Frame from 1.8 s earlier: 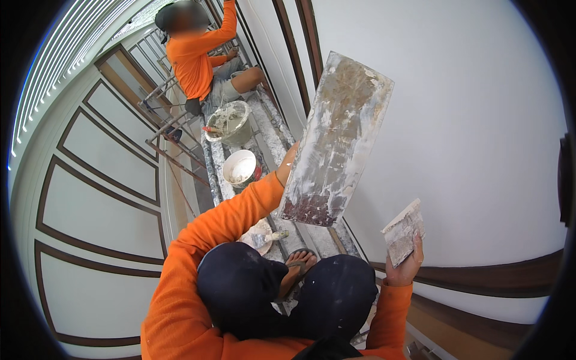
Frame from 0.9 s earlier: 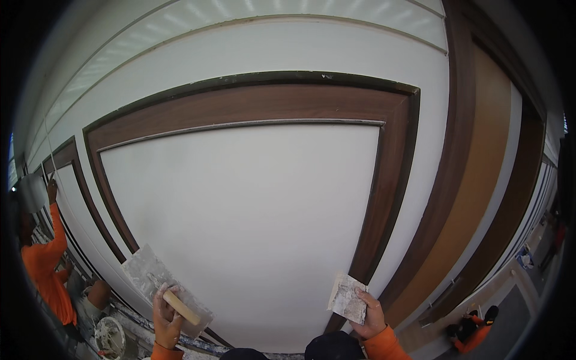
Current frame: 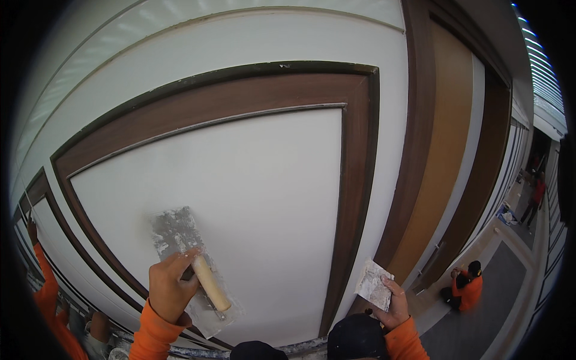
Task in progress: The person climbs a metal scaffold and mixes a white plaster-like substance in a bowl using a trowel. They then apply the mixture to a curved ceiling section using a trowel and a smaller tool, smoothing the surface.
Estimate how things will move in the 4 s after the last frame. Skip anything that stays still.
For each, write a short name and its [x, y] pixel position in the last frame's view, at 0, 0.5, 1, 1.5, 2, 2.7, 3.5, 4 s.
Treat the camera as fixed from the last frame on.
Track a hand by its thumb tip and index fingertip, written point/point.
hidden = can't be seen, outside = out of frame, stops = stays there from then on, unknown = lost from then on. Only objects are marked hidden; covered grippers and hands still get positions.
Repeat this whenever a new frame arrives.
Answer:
large steel trowel with wooden handle: [193, 272] [268, 318] [384, 71] [381, 38] [386, 37] [363, 46] [368, 44] [369, 40]
small plaster-covered scraper blade: [374, 285] [395, 273] [389, 267] [395, 257] [397, 254] [442, 103] [409, 73] [409, 89]
left hand: [198, 272]/[195, 252] [255, 304]/[259, 285] [368, 54]/[376, 17] [402, 50]/[409, 33] [412, 48]/[418, 29] [393, 74]/[382, 47] [386, 67]/[391, 49] [388, 65]/[395, 45]
right hand: [385, 277]/[373, 272] [407, 269]/[397, 262] [401, 260]/[391, 252] [410, 250]/[396, 240] [414, 246]/[402, 233] [453, 92]/[435, 92] [432, 70]/[418, 72] [434, 84]/[424, 88]

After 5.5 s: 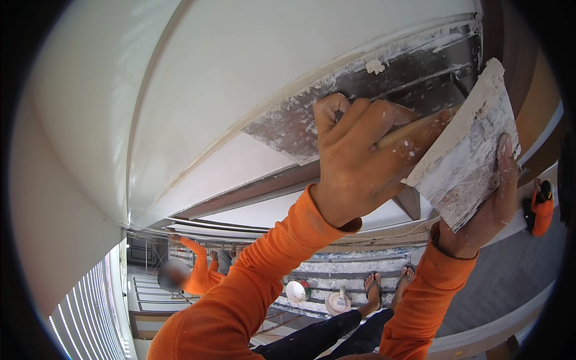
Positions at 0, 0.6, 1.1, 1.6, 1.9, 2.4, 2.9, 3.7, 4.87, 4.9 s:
large steel trowel with wooden handle: [378, 99] [375, 98] [376, 99] [376, 99] [376, 100] [374, 100] [373, 101] [377, 106] [381, 107] [392, 110]
small plaster-covered scraper blade: [468, 148] [468, 153] [466, 155] [464, 154] [462, 152] [462, 154] [468, 155] [450, 156] [476, 260] [478, 263]
left hand: [409, 156]/[435, 130] [410, 157]/[436, 129] [414, 154]/[436, 129] [415, 163]/[434, 129] [406, 161]/[433, 128] [392, 170]/[421, 136] [391, 171]/[423, 133] [412, 169]/[349, 143] [423, 139]/[417, 97] [426, 138]/[419, 96]
right hand: [507, 156]/[489, 120] [504, 160]/[492, 131] [505, 159]/[489, 127] [501, 161]/[489, 132] [502, 155]/[483, 121] [500, 158]/[485, 130] [502, 163]/[488, 130] [492, 154]/[477, 125] [481, 273]/[484, 258] [480, 275]/[482, 260]

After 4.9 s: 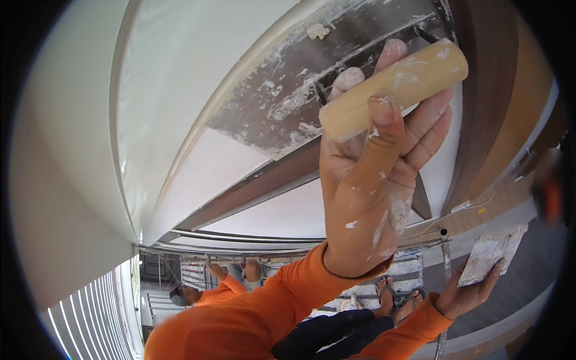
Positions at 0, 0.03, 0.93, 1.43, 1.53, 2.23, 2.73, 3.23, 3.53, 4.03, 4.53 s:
large steel trowel with wooden handle: [328, 76] [343, 78] [322, 86] [321, 78] [320, 77] [334, 83] [337, 83] [334, 83] [331, 81] [329, 84] [341, 76]
small plaster-covered scraper blade: [491, 254] [494, 257] [503, 220] [455, 137] [461, 137] [476, 148] [479, 149] [479, 148] [479, 145] [479, 142] [534, 219]
left hand: [375, 96]/[377, 62] [379, 95]/[380, 61] [383, 81]/[393, 56] [364, 97]/[358, 79] [366, 100]/[358, 83] [392, 113]/[375, 104] [394, 108]/[385, 94] [393, 106]/[400, 78] [396, 99]/[410, 68] [393, 100]/[401, 71] [386, 106]/[370, 78]
right hand: [497, 268]/[500, 251] [496, 270]/[498, 253] [526, 225]/[530, 189] [506, 160]/[489, 122] [506, 153]/[486, 113] [521, 169]/[504, 128] [522, 169]/[506, 130] [513, 167]/[510, 130] [515, 171]/[513, 132] [520, 166]/[511, 124] [540, 249]/[541, 216]

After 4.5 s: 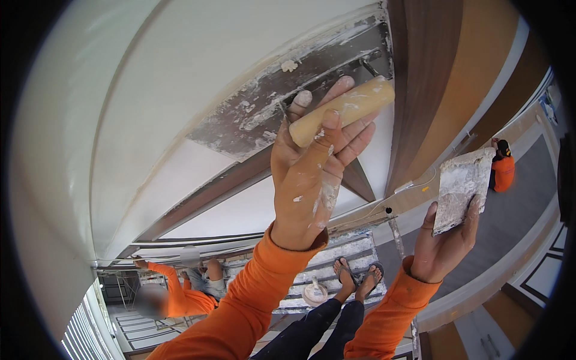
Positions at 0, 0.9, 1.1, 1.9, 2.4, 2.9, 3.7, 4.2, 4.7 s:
large steel trowel with wooden handle: [297, 94] [297, 95] [292, 95] [295, 103] [294, 105] [294, 106] [295, 109] [292, 111] [286, 109]
small plaster-covered scraper blade: [464, 187] [493, 132] [460, 70] [524, 50] [476, 62] [378, 83] [362, 71] [361, 77] [357, 76]
left hand: [331, 118]/[318, 94] [327, 127]/[332, 95] [334, 128]/[333, 98] [363, 131]/[333, 115] [362, 130]/[332, 117] [364, 134]/[333, 109] [364, 134]/[341, 114] [365, 132]/[336, 115] [366, 154]/[320, 97]
right hand: [474, 209]/[471, 184] [487, 172]/[514, 136] [465, 126]/[485, 84] unknown

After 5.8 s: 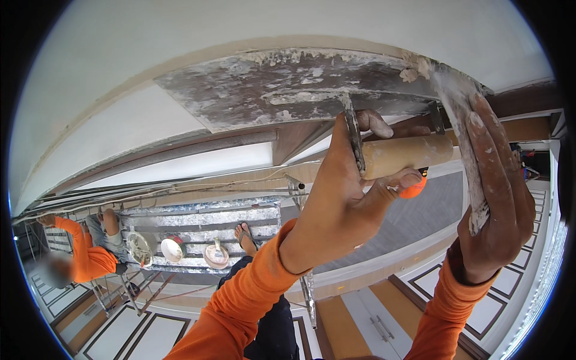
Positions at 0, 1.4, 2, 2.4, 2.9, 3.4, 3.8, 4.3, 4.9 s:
large steel trowel with wooden handle: [324, 92] [323, 95] [322, 96] [326, 96] [338, 97] [337, 97] [340, 100] [331, 98] [324, 96]
small plaster-covered scraper blade: [464, 139] [457, 152] [443, 134] [439, 127] [438, 131] [434, 133] [430, 155] [424, 138] [443, 149]
left hand: [405, 185]/[385, 128] [408, 177]/[378, 135] [407, 178]/[376, 130] [403, 180]/[372, 134] [408, 183]/[370, 135] [403, 181]/[367, 134] [404, 177]/[364, 132] [394, 186]/[361, 136] [394, 181]/[364, 138]
right hand: [476, 177]/[475, 128] [451, 165]/[455, 112] [441, 147]/[445, 102] [435, 143]/[436, 101] [439, 152]/[438, 107] [431, 153]/[431, 113] [429, 175]/[433, 137] [428, 151]/[427, 110] [443, 163]/[442, 104]

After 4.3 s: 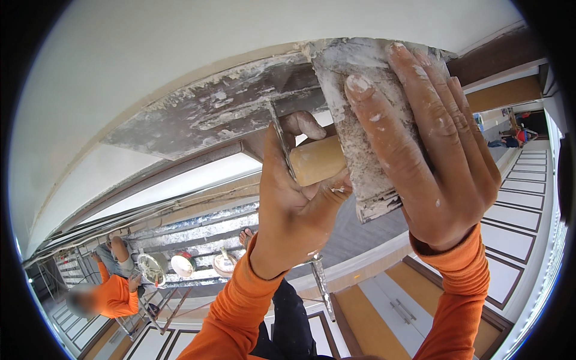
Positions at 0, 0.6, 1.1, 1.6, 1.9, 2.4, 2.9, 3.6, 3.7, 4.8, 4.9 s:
large steel trowel with wooden handle: [268, 101] [265, 99] [268, 101] [257, 101] [258, 99] [251, 102] [265, 96] stops
small plaster-covered scraper blade: [373, 121] [393, 131] [394, 156] [382, 123] [372, 118] [393, 109] [426, 138] [407, 113] [409, 113] [393, 115] [393, 115]
left hand: [356, 179]/[308, 132] [356, 173]/[316, 133] [361, 171]/[313, 129] [362, 169]/[313, 122] [357, 166]/[314, 113] [356, 168]/[319, 129] [369, 171]/[338, 125] [367, 172]/[321, 105] [367, 170]/[318, 101] [371, 168]/[333, 124] [371, 168]/[333, 124]
right hand: [385, 135]/[368, 89] [400, 147]/[377, 77] [400, 164]/[396, 110] [382, 124]/[375, 71] [386, 126]/[374, 71] [420, 129]/[388, 69] [460, 159]/[420, 99] [440, 137]/[414, 77] [442, 139]/[414, 77] [406, 128]/[401, 72] [403, 129]/[399, 71]

